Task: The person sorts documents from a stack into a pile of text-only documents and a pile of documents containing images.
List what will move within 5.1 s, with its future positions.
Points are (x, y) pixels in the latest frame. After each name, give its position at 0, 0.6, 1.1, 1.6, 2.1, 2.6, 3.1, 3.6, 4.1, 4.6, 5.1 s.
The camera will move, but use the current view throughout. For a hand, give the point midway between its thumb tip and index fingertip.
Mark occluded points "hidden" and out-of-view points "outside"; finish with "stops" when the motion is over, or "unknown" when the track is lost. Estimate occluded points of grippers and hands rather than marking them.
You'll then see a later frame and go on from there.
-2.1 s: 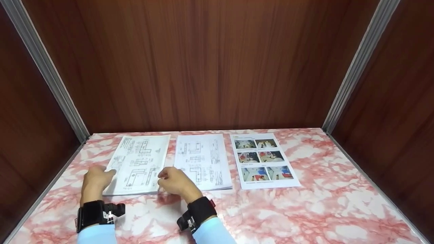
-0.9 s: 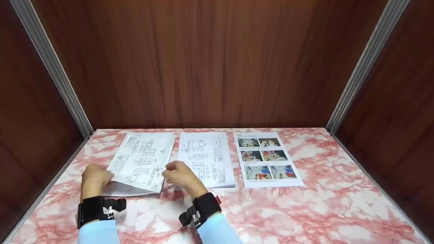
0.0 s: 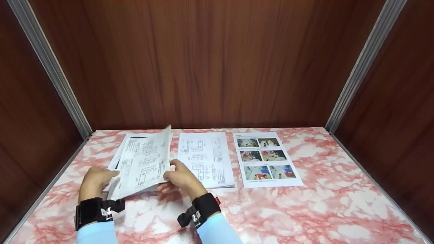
technical drawing sheet: (144, 163) (147, 151) (162, 144) (172, 143) (195, 137) (200, 146) (203, 150) (202, 156) stops
left hand: (118, 172) (123, 162) (136, 150) (145, 145) (168, 140) (177, 150) (180, 155) (181, 161) stops
right hand: (168, 170) (175, 160) (189, 158) (202, 147) (223, 142) (230, 152) (232, 155) (232, 160) (233, 161) stops

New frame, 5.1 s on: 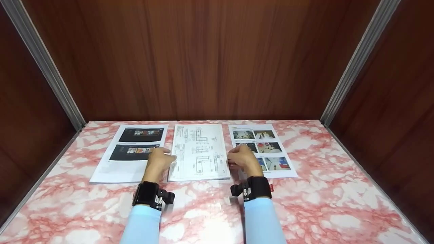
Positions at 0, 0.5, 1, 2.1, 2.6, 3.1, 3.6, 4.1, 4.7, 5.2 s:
left hand: (176, 152) (176, 153) (177, 152) (166, 129) (124, 122) (103, 146) (105, 154) (107, 154) (108, 153) (115, 160)
right hand: (231, 153) (232, 154) (232, 152) (231, 134) (209, 127) (167, 151) (158, 163) (157, 163) (159, 159) (164, 161)

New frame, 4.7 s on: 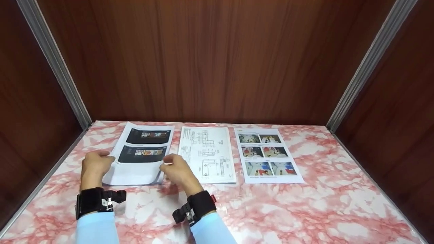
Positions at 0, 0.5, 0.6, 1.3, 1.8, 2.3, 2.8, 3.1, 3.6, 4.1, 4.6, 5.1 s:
sheet with two dark screenshots: (141, 154) (145, 156) (145, 156) (150, 159) (157, 153) (165, 148) (191, 139) (220, 137) (249, 141) (262, 143) (268, 149) (269, 153)
left hand: (115, 153) (122, 161) (122, 161) (127, 163) (133, 157) (142, 152) (168, 144) (197, 142) (225, 145) (237, 150) (250, 159) (252, 161)
right hand: (166, 160) (171, 162) (171, 164) (179, 163) (189, 156) (196, 154) (222, 144) (250, 143) (279, 146) (291, 151) (298, 154) (298, 157)

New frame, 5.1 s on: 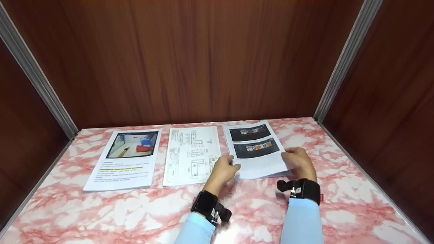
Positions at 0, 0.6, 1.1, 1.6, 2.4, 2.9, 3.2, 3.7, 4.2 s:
left hand: (240, 158) (240, 157) (239, 157) (240, 158) (238, 158) (240, 158) (240, 158) (238, 153) (239, 144)
right hand: (285, 151) (286, 150) (287, 148) (287, 148) (287, 149) (288, 150) (289, 149) (291, 148) (295, 141)

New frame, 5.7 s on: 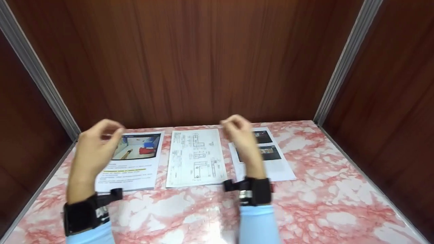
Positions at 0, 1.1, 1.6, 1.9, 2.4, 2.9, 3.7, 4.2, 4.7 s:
sheet with photo and highlighted text: (132, 161) (132, 161) (132, 161) (131, 161) (133, 161) (139, 165) (147, 167) (150, 166) (154, 161)
left hand: (128, 127) (107, 166) (107, 168) (106, 167) (107, 172) unknown
right hand: (226, 122) (157, 170) (155, 173) (154, 173) (159, 164) (169, 165) (179, 166) (182, 165) (186, 162)

